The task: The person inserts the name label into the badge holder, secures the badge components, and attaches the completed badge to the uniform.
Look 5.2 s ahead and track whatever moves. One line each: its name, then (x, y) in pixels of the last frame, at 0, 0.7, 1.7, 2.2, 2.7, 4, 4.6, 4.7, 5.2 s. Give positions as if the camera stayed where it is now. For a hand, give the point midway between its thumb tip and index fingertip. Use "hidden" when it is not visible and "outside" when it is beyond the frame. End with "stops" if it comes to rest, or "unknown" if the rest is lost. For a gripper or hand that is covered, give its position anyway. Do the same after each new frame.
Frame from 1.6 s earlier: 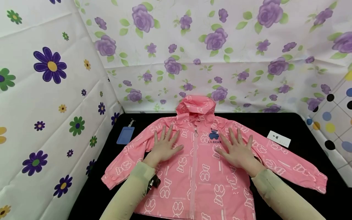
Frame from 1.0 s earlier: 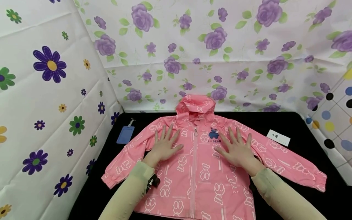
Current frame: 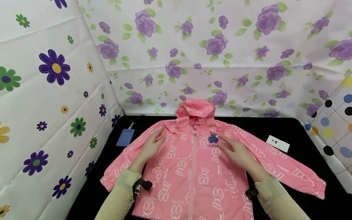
blue badge holder: (125, 137) (125, 137) (126, 136) (126, 135) (127, 135) (129, 134) (129, 133) (128, 132) (125, 129)
metal badge clip with clear strap: (131, 125) (131, 125) (131, 125) (131, 125) (131, 125) (134, 124) (137, 122) (135, 122) (132, 118)
left hand: (163, 131) (142, 129) (124, 130) (127, 133) (127, 137) (127, 134) (126, 130) (125, 130) (123, 127)

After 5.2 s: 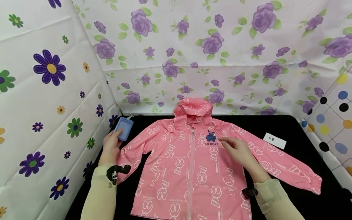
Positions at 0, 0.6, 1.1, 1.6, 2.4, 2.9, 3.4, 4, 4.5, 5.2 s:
blue badge holder: (123, 129) (136, 124) (163, 133) (184, 140) (193, 139) (192, 139) (191, 139) (196, 141) (198, 142) (204, 141)
metal badge clip with clear strap: (130, 117) (146, 111) (178, 127) (202, 136) (212, 136) (212, 137) (209, 137) (215, 137) stops
left hand: (120, 127) (133, 122) (159, 130) (180, 136) (189, 135) stops
right hand: (217, 139) (221, 136) (221, 135) (216, 129) (215, 130) (214, 131) (211, 135) (214, 135) stops

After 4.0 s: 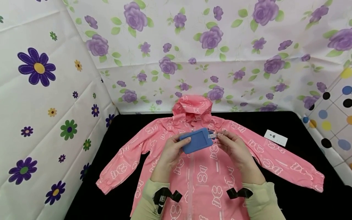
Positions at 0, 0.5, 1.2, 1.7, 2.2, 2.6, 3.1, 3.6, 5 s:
blue badge holder: (196, 141) (198, 141) (204, 140) (208, 139) (207, 137) (207, 138) (205, 138) (204, 142) (203, 137)
left hand: (188, 136) (187, 136) (187, 134) (198, 132) (204, 135) stops

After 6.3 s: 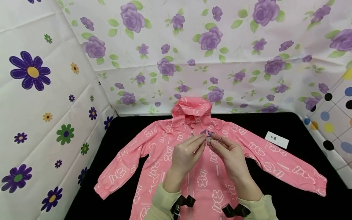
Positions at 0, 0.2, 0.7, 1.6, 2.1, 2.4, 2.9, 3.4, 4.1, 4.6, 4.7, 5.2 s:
blue badge holder: (203, 135) (204, 135) (203, 137) (207, 147) (205, 141) (207, 140) (206, 137) stops
metal badge clip with clear strap: (209, 139) (209, 139) (208, 140) (209, 142) (212, 138) (214, 137) (220, 135) (223, 135) stops
left hand: (203, 139) (203, 139) (202, 140) (199, 141) (200, 138) (198, 136) (193, 132) (192, 132) stops
right hand: (209, 137) (209, 137) (209, 138) (210, 138) (213, 135) (216, 134) (222, 133) (225, 132) stops

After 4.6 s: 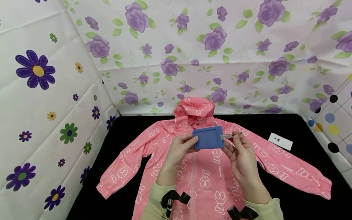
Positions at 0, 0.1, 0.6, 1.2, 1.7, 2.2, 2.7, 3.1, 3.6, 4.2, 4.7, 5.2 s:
blue badge holder: (208, 138) (208, 138) (207, 138) (205, 139) (204, 139) stops
metal badge clip with clear strap: (228, 136) (228, 136) (228, 137) (226, 138) (224, 138) (224, 138) (226, 138) (229, 135) (233, 135) (230, 140) (227, 149) (224, 153)
left hand: (196, 135) (195, 135) (195, 136) (193, 135) stops
right hand: (230, 133) (230, 133) (229, 132) (226, 134) (223, 135) (225, 135) (226, 135) (231, 133) (233, 132) (231, 137) (227, 145) (225, 147)

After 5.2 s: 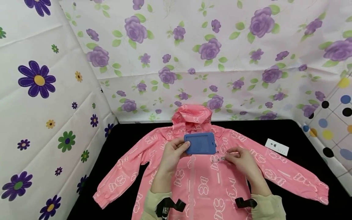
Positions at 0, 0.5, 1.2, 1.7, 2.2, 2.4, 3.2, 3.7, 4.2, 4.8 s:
blue badge holder: (200, 144) (200, 143) (200, 143) (201, 144) (202, 146) (202, 146) (206, 146) (210, 147) (210, 149) (211, 151)
left hand: (188, 140) (188, 140) (188, 140) (190, 141) (191, 143) (190, 143) (195, 145) (198, 147) (197, 150) (198, 151)
right hand: (223, 152) (225, 153) (225, 147) (222, 147) stops

